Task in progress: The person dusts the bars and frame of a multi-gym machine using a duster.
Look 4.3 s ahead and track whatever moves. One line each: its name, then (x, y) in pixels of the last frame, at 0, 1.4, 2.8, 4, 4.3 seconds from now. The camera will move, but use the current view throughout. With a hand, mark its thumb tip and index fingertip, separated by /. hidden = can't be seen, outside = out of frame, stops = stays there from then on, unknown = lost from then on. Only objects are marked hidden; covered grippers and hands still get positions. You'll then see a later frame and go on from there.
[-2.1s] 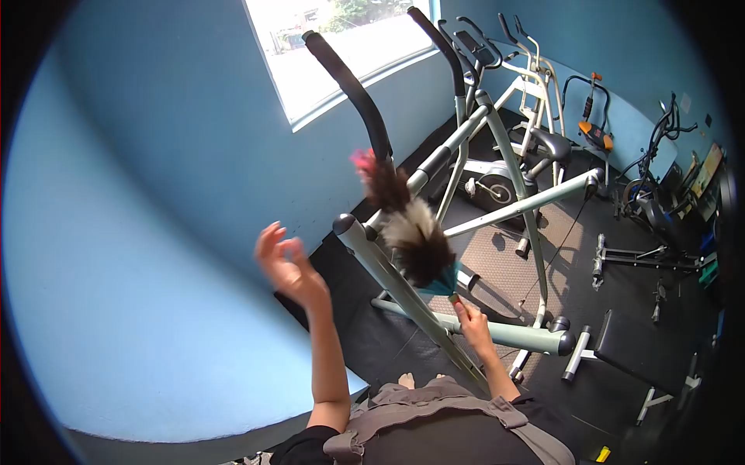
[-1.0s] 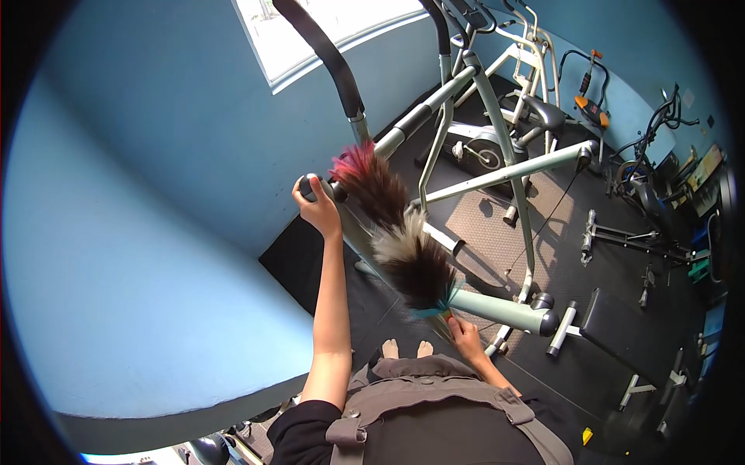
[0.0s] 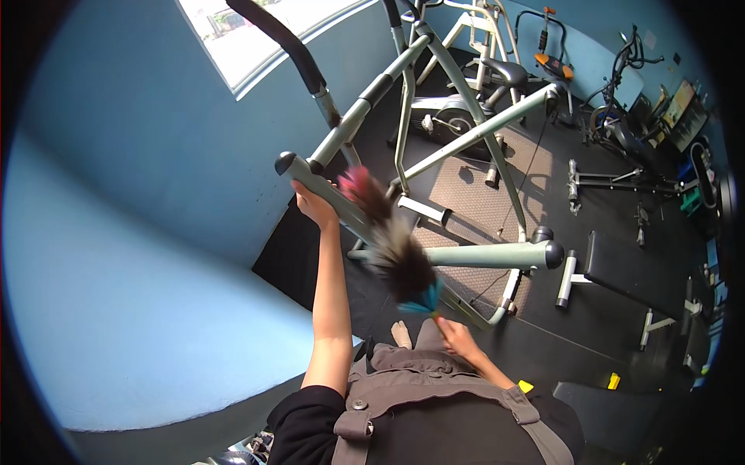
feather duster with teal collar: (396, 250) (458, 308) (409, 259) (459, 296) (431, 273)
left hand: (291, 184)/(317, 177) (306, 191)/(317, 189) (275, 181)/(271, 170) (375, 240)/(344, 228) (378, 245)/(356, 232)
right hand: (443, 319)/(445, 337) (543, 333)/(553, 322) (489, 241)/(507, 224) (499, 274)/(487, 263) (503, 267)/(489, 264)

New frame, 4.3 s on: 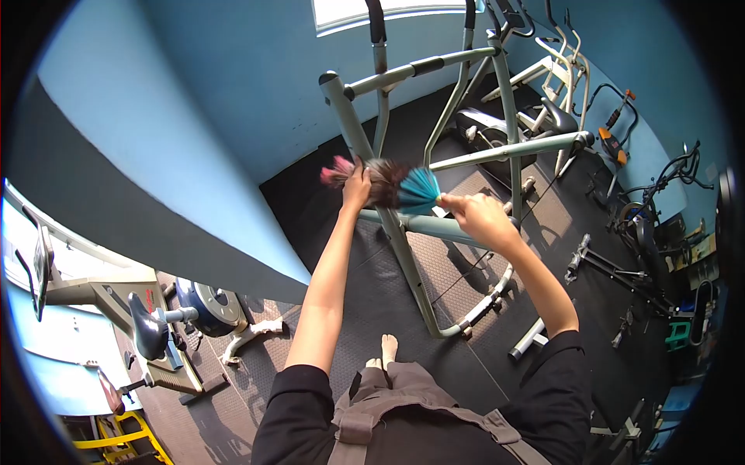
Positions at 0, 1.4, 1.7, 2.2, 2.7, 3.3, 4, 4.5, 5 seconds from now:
feather duster with teal collar: (392, 186) (424, 285) (423, 224) (406, 165) (411, 225) (466, 273) (431, 321) (436, 313) (431, 295)
left hand: (368, 170)/(356, 154) (378, 186)/(356, 159) (362, 179)/(357, 168) (375, 177)/(356, 159) (386, 179)/(354, 162) (446, 165)/(444, 162) (523, 265)/(534, 242) (525, 266)/(537, 242) (435, 249)/(419, 231)
right hand: (455, 210)/(445, 205) (460, 306)/(457, 300) (482, 290)/(478, 277) (445, 248)/(444, 232) (436, 292)/(436, 281) (481, 347)/(487, 338) (445, 373)/(449, 365) (442, 360)/(445, 353) (436, 352)/(439, 341)

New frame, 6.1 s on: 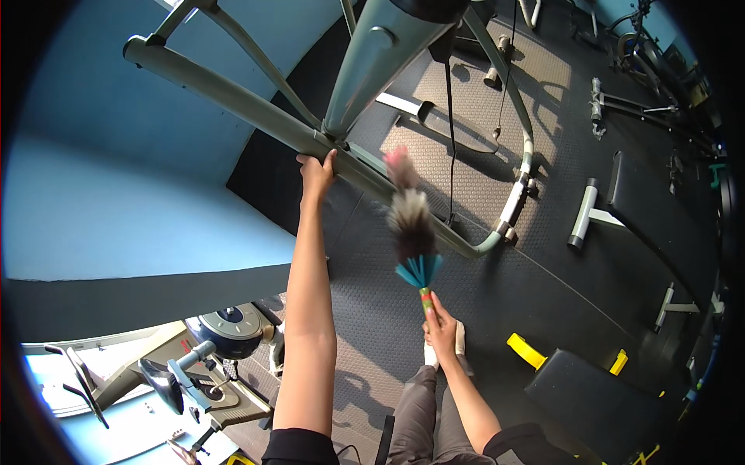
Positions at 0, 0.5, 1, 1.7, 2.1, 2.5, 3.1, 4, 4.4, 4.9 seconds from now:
feather duster with teal collar: (411, 224) (462, 266) (450, 264) (471, 268) (465, 268) (489, 295) (403, 224) (411, 240) (291, 177) (304, 203)
left hand: (335, 149)/(310, 156) (340, 149)/(318, 158) (341, 149)/(316, 157) (341, 149)/(318, 157) (340, 150)/(316, 157) (338, 148)/(314, 157) (337, 149)/(308, 156) (330, 152)/(303, 155) (290, 139)/(275, 144) (230, 100)/(219, 100)
right hand: (429, 311)/(431, 294) (447, 325)/(451, 315) (449, 329)/(455, 317) (467, 324)/(471, 316) (470, 326)/(472, 318) (506, 335)/(507, 329) (467, 284)/(465, 270) (468, 280)/(471, 267) (354, 244)/(364, 227) (384, 337)/(394, 312)

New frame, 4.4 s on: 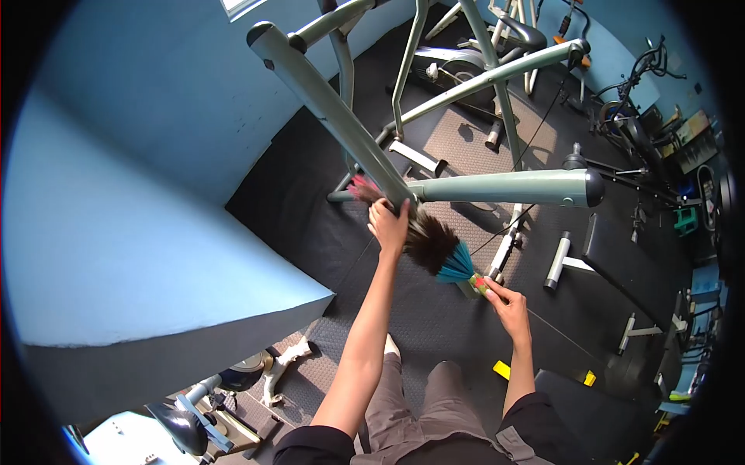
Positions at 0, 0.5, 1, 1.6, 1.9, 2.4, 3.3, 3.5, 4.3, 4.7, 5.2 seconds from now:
feather duster with teal collar: (426, 241) (450, 265) (460, 241) (484, 238) (588, 229) (527, 253) (505, 275) (508, 287) (503, 266) (492, 272) (521, 252)
left hand: (410, 203)/(385, 201) (383, 158)/(358, 148) (389, 164)/(361, 154) (460, 182)/(460, 176) (552, 170)/(547, 162) (555, 177)/(543, 174) (534, 213)/(533, 208) (541, 211)/(537, 210) (540, 212)/(535, 211) (539, 213)/(536, 211) (544, 216)/(540, 215)
right hand: (490, 294)/(491, 283) (523, 343)/(524, 330) (483, 346)/(489, 330) (514, 345)/(518, 331) (553, 334)/(550, 318) (544, 336)/(540, 323) (518, 350)/(514, 340) (509, 341)/(504, 334) (502, 322)/(498, 314) (496, 329)/(491, 323) (529, 329)/(521, 319)

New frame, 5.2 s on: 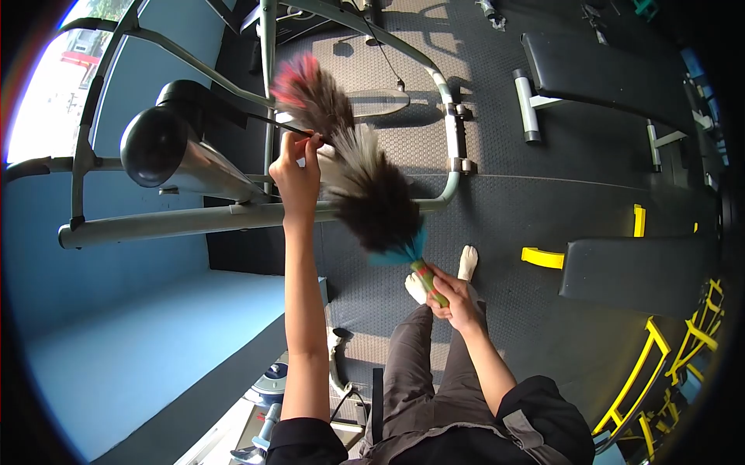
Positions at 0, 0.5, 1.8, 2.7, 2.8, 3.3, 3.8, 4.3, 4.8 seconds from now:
feather duster with teal collar: (363, 180) (410, 213) (401, 223) (362, 193) (354, 202) (387, 188) (420, 209) (373, 161) (461, 112)
left hand: (313, 135)/(307, 139) (318, 143)/(315, 145) (264, 129)/(269, 122) (267, 130)/(269, 126) (265, 130)/(268, 127) (268, 131)/(269, 125) (261, 130)/(264, 129) (270, 116)/(270, 112) (264, 108)/(266, 108)
right hand: (436, 276)/(424, 262) (434, 259)/(429, 253) (463, 299)/(460, 285) (453, 275)/(447, 257) (456, 276)/(452, 256) (456, 251)/(454, 237) (459, 254)/(459, 245) (510, 208)/(497, 193) (524, 101)/(514, 102)

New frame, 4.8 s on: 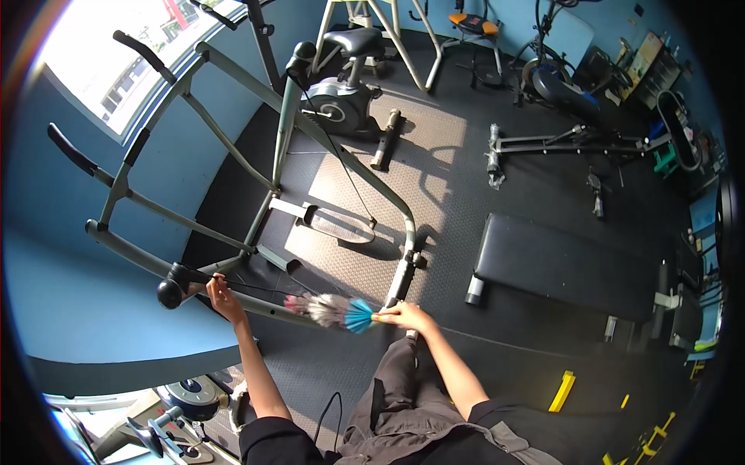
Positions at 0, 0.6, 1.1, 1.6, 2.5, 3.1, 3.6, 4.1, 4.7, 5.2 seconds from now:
feather duster with teal collar: (332, 310) (372, 167) (354, 133) (347, 138) (343, 121) (349, 131) (403, 182) (359, 142) (376, 179) (383, 170)
left hand: (219, 280)/(222, 276) (287, 154)/(282, 154) (314, 90)/(306, 95) stops
right hand: (382, 317)/(381, 311) (424, 177)/(420, 167) (419, 142)/(412, 135) (404, 138)/(398, 135) (411, 129)/(403, 122) (407, 132)/(399, 127) (431, 177)/(429, 176) (407, 151)/(401, 151) (407, 189)/(403, 191) (442, 170)/(435, 172)

